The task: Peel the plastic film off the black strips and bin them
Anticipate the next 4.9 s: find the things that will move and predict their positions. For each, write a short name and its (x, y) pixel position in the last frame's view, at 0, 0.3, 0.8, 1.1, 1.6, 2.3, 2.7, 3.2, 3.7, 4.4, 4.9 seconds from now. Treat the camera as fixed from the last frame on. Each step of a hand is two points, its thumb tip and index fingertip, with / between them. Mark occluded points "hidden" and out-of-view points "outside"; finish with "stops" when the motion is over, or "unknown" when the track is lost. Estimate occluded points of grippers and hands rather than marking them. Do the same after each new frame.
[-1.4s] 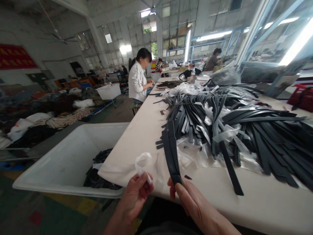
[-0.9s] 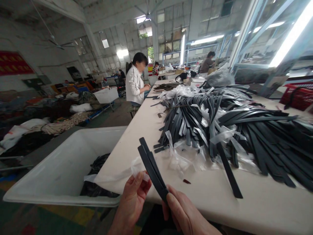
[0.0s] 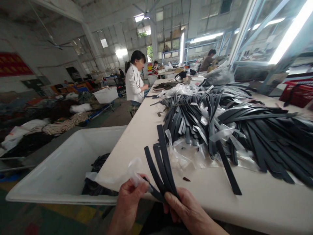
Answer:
bunch of black strips: (165, 173) (179, 175) (189, 173) (175, 179) (159, 192) (160, 186) (158, 193) (150, 197) (138, 193) (135, 220) (132, 215)
black strip: (156, 193) (155, 201) (157, 194) (156, 192) (149, 196) (148, 198) (147, 197) (146, 205) (136, 213) hidden hidden
clear plastic sleeve: (133, 170) (127, 168) (116, 176) (125, 178) (124, 189) (122, 192) (120, 196) (125, 200) (123, 202) (114, 205) (113, 204)
left hand: (147, 183)/(146, 180) (135, 174)/(135, 173) (133, 176)/(135, 176) (136, 178)/(138, 178) (135, 193)/(138, 196) (134, 191)/(133, 192) (132, 195)/(132, 194) (143, 204)/(145, 205) (132, 205)/(135, 205) (136, 219)/(137, 221) (139, 220)/(140, 222)
right hand: (163, 193)/(165, 211) (164, 196)/(167, 204) (172, 199)/(179, 207) (171, 197)/(179, 206) (166, 199)/(172, 207) (162, 201)/(171, 210) (162, 200)/(170, 210) (156, 208)/(163, 215) (144, 211)/(152, 224) (157, 224)/(155, 229) (152, 222)/(154, 231)

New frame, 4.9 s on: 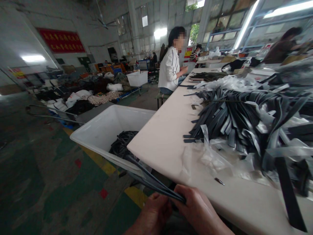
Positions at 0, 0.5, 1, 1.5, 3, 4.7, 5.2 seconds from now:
bunch of black strips: (159, 187) (170, 206) (152, 188) (155, 187) (201, 180) (206, 128) (262, 161)
black strip: hidden (165, 193) (153, 181) (155, 179) (125, 180) (133, 148) hidden
clear plastic sleeve: (144, 171) (150, 179) (145, 172) (149, 174) (125, 178) (120, 146) hidden
left hand: (167, 194)/(165, 196) (162, 189)/(161, 188) (164, 194)/(164, 195) (164, 192)/(163, 194) (121, 149)/(124, 144) (96, 119)/(98, 117) (139, 129)/(138, 125)
right hand: (178, 202)/(179, 209) (186, 211)/(185, 219) (175, 203)/(174, 210) (176, 201)/(173, 203) (190, 196)/(180, 198) (185, 139)/(180, 143) (250, 150)/(224, 149)

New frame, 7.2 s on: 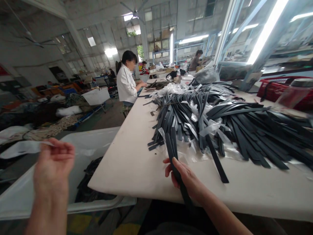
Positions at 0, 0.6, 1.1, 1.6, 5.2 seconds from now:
bunch of black strips: (176, 166) (163, 187) (156, 190) (168, 183) (188, 170)
black strip: hidden (149, 188) (146, 192) (145, 189) (124, 201)
clear plastic sleeve: (27, 148) (117, 170) (118, 170) (101, 168) (122, 202)
left hand: (48, 145)/(51, 145) (127, 173)/(127, 174) (130, 172)/(128, 175) (126, 173)/(127, 174) (132, 172)/(138, 169)
right hand: (173, 157)/(164, 163) (161, 208)/(166, 215) (163, 208)/(167, 216) (159, 200)/(163, 207) (176, 186)/(172, 193)

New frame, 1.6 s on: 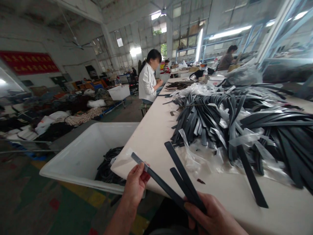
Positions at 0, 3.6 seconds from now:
bunch of black strips: (188, 186) (217, 178)
black strip: (164, 185) (145, 190)
clear plastic sleeve: (130, 155) (147, 190)
left hand: (147, 165)/(146, 167) (152, 166)/(157, 164)
right hand: (178, 201)/(181, 209) (202, 191)/(194, 197)

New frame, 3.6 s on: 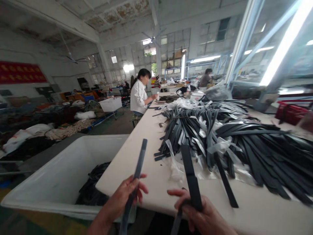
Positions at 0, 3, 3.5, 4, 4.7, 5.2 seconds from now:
bunch of black strips: (193, 183) hidden hidden (222, 194) (178, 183) (169, 175)
clear plastic sleeve: hidden (178, 169) (164, 170) (174, 166) (145, 167) (156, 213)
left hand: (138, 178)/(144, 175) (167, 164)/(168, 167) (142, 152)/(141, 154) (163, 161)/(164, 163) (137, 186)/(140, 182) (144, 222)/(146, 200)

